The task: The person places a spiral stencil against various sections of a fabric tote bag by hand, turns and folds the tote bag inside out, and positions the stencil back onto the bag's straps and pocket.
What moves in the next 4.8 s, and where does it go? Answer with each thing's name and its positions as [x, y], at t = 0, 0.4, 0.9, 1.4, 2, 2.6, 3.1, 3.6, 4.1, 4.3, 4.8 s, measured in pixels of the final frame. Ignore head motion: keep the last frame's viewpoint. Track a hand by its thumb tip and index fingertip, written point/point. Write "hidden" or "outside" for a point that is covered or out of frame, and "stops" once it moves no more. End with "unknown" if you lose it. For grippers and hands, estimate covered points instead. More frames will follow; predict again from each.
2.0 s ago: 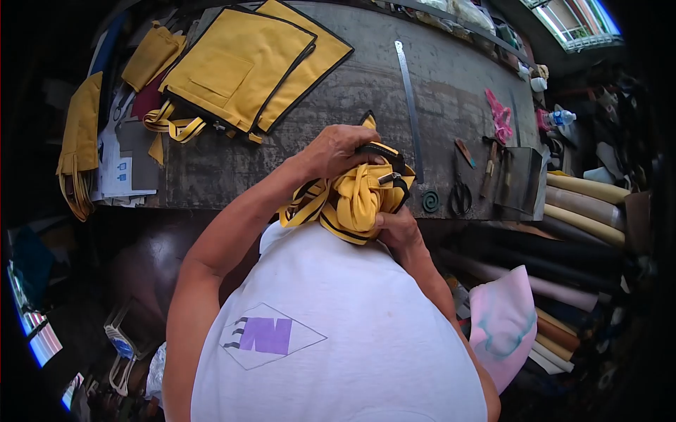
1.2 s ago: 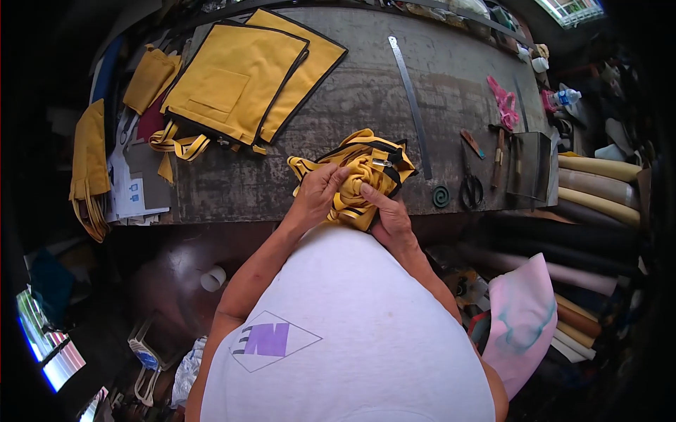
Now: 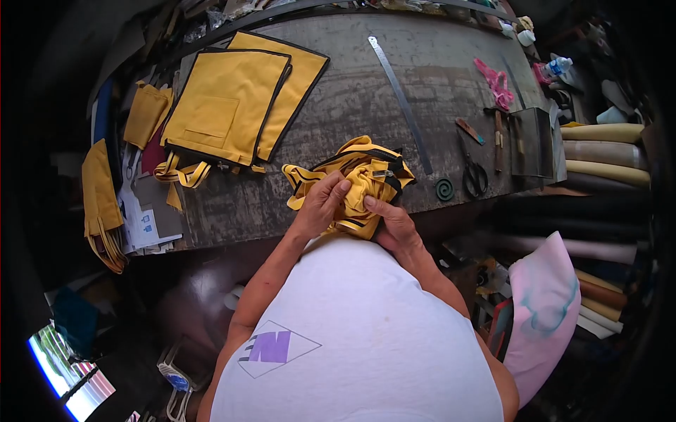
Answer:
left hand: [348, 181]/[343, 195] [345, 172]/[341, 190] [346, 156]/[338, 175] [347, 167]/[347, 185] [349, 199]/[342, 188] [345, 193]/[345, 178] [350, 195]/[350, 173] [346, 200]/[347, 176] [339, 199]/[339, 177] [340, 199]/[335, 185] [334, 205]/[331, 197]
right hand: [366, 197]/[355, 179] [357, 203]/[354, 174] [363, 184]/[355, 165] [366, 197]/[352, 180] [365, 194]/[357, 178] [360, 185]/[353, 174] [360, 189]/[351, 177] [358, 194]/[347, 181] [359, 184]/[348, 175] [355, 191]/[345, 183] [350, 198]/[342, 192]

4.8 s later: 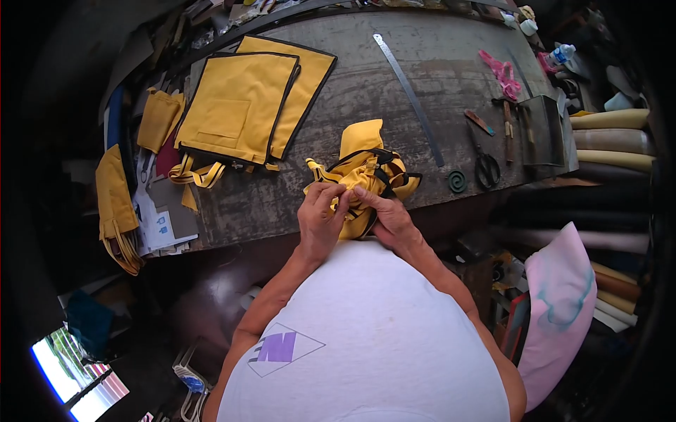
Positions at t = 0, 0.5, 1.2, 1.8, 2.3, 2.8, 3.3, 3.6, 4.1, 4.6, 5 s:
yellow tote bag with striped straps: [362, 180] [360, 174] [358, 179] [353, 172] [348, 178] [341, 194] [356, 190] [310, 148] [324, 180] [338, 173] [342, 201]
left hand: [346, 195]/[343, 187] [343, 194]/[341, 180] [351, 188]/[347, 175] [350, 178]/[344, 175] [265, 165]/[261, 162] [321, 202]/[314, 188] [336, 211]/[326, 203] [281, 130]/[295, 135] [266, 185]/[261, 183] [340, 190]/[329, 165] [321, 162]/[323, 162]
right hand: [361, 188]/[353, 182] [354, 182]/[350, 176] [365, 178]/[355, 172] [372, 155]/[366, 154] [427, 149]/[404, 141] [379, 173]/[360, 165] [400, 158]/[386, 146] [347, 185]/[382, 147] [401, 137]/[393, 123] [366, 153]/[375, 140] [372, 193]/[378, 203]

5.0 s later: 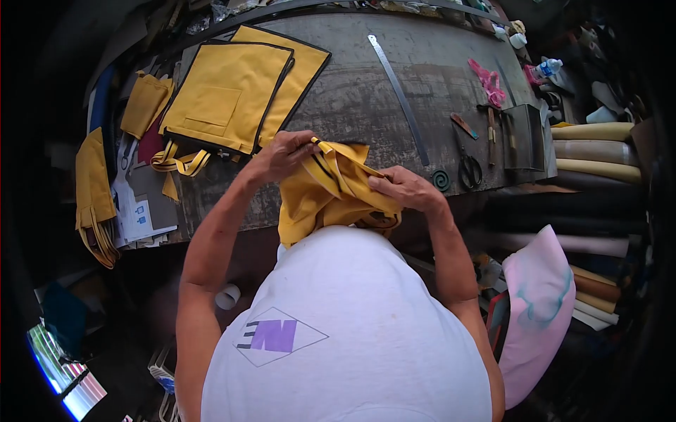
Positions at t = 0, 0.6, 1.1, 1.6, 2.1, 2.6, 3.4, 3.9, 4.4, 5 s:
yellow tote bag with striped straps: [336, 190] [331, 170] [330, 160] [330, 171] [327, 170] [324, 158] [314, 181] [313, 191] [319, 177] [335, 187]
left hand: [317, 149]/[318, 150] [336, 167]/[328, 116] [317, 151]/[315, 135] [335, 192]/[338, 167] [333, 185]/[332, 162] [321, 166]/[319, 142] [334, 204]/[331, 186] [347, 208]/[349, 194] [355, 196]/[360, 182] [340, 173]/[329, 161]
right hand: [367, 181]/[371, 193] [366, 151]/[358, 139] [358, 143]/[364, 128] [352, 163]/[362, 149] [347, 176]/[358, 143] [349, 156]/[361, 146] [347, 167]/[357, 153] [350, 177]/[352, 164] [361, 162]/[365, 155] [358, 190]/[359, 167]

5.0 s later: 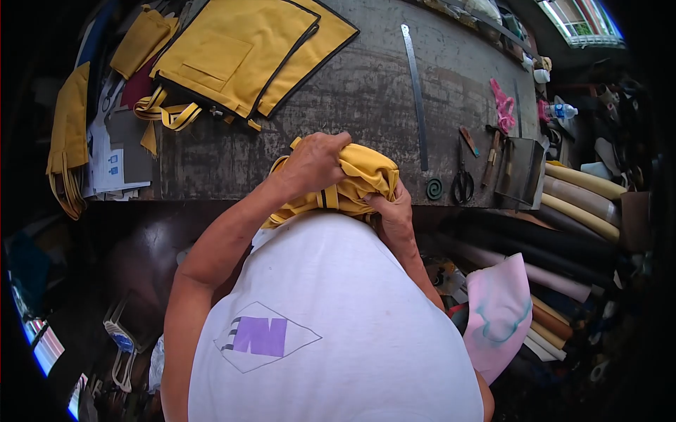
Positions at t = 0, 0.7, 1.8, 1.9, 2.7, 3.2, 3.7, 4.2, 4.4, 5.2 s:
yellow tote bag with striped straps: [341, 181] [341, 189] [345, 177] [341, 174] [329, 158] [289, 152] [255, 166] [248, 167] [248, 165] [245, 148]
left hand: [348, 167]/[340, 151] [359, 170]/[357, 155] [350, 189]/[351, 172] [340, 176]/[339, 166] [255, 124]/[255, 118] [164, 135]/[168, 125] [204, 148]/[206, 132] [228, 128]/[231, 110] [233, 119]/[237, 101] [250, 97]/[247, 88]
right hand: [368, 193]/[372, 166] [367, 206]/[354, 179] [375, 173]/[354, 165] [372, 168]/[352, 165] [403, 154]/[386, 140] [406, 134]/[392, 128] [243, 156]/[244, 132] [244, 127]/[248, 111] [250, 129]/[253, 119] [256, 98]/[257, 83]

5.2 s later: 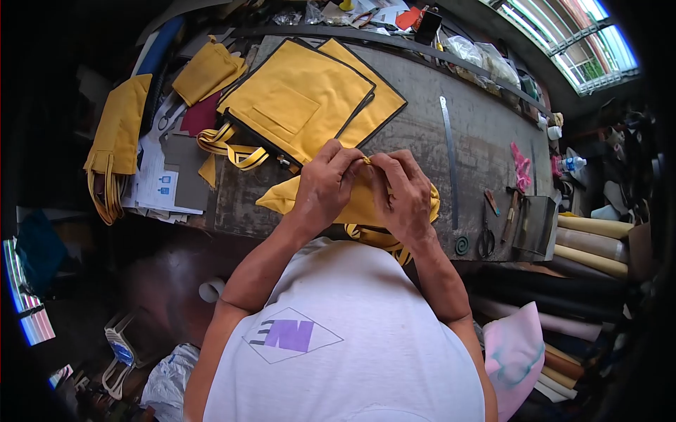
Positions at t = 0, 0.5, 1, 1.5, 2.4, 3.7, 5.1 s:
yellow tote bag with striped straps: [357, 203] [369, 185] [366, 184] [371, 186] [370, 185] [348, 185] [413, 186]
left hand: [362, 164]/[360, 156] [338, 182]/[337, 166] [338, 185]/[349, 171] [368, 187]/[365, 177] [364, 182]/[363, 170] [329, 194]/[320, 190] [350, 203]/[347, 201]
right hand: [372, 167]/[376, 157] [427, 144]/[431, 130] [412, 164]/[409, 147] [401, 194]/[395, 180] [405, 178]/[409, 171] [358, 187]/[356, 175] [447, 233]/[449, 231]

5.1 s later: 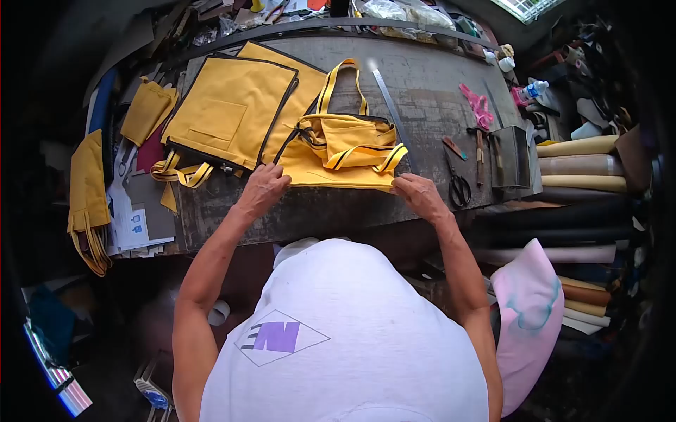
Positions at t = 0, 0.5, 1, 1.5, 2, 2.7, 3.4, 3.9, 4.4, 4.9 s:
yellow tote bag with striped straps: [343, 151] [378, 38] [327, 184] [323, 186] [325, 179] [329, 169] [327, 172] [327, 169] [328, 178] [337, 163]
left hand: [287, 187]/[283, 186] [240, 22]/outside [269, 238]/[273, 231] [273, 179]/[271, 170] [291, 139]/[293, 136] [299, 124]/[295, 124] [335, 146]/[330, 135] [321, 181]/[325, 169] [338, 215]/[341, 202] [309, 205]/[313, 195]
right hand: [397, 188]/[398, 185] [547, 117]/[550, 100] [372, 252]/[369, 248] [370, 206]/[372, 198] [368, 177]/[372, 159] [372, 120]/[385, 114] [372, 124]/[369, 120] [366, 110]/[365, 107] [345, 127]/[343, 123] [377, 125]/[378, 117]

